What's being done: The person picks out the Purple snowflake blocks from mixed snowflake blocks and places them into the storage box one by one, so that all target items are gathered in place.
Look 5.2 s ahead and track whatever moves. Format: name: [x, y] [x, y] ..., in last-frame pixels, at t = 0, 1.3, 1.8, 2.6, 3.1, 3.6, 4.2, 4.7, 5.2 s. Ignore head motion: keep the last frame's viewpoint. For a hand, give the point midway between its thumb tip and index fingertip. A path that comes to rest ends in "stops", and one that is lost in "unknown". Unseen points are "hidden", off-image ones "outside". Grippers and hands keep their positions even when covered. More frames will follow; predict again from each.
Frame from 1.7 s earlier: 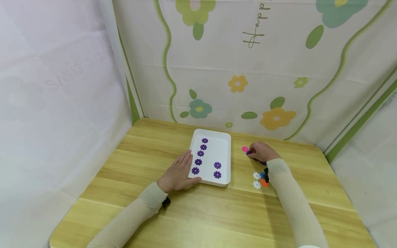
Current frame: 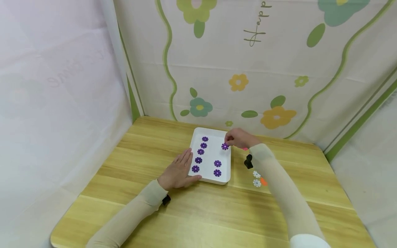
purple snowflake block: [225, 146] [219, 155] stops
purple snowflake block: [263, 160] [263, 160] [263, 160] [263, 160] [263, 161] [251, 150] [226, 141] [219, 146] [219, 148]
right hand: [227, 145] [223, 147] [250, 148] [263, 162] [263, 160] [253, 150] [229, 141] [220, 145] [220, 146]

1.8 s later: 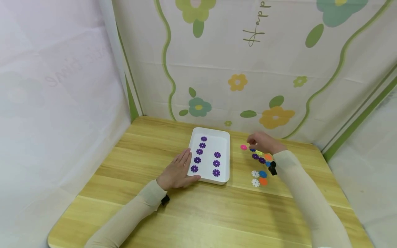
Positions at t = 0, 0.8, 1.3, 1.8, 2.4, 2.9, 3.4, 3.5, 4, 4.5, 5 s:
purple snowflake block: [262, 160] [261, 159] [261, 160] [249, 150] [225, 141] [218, 146] stops
right hand: [248, 148] [262, 161] [262, 160] [252, 150] [227, 141] [219, 145] [219, 146] [219, 145] [240, 142] [258, 156] [254, 160]

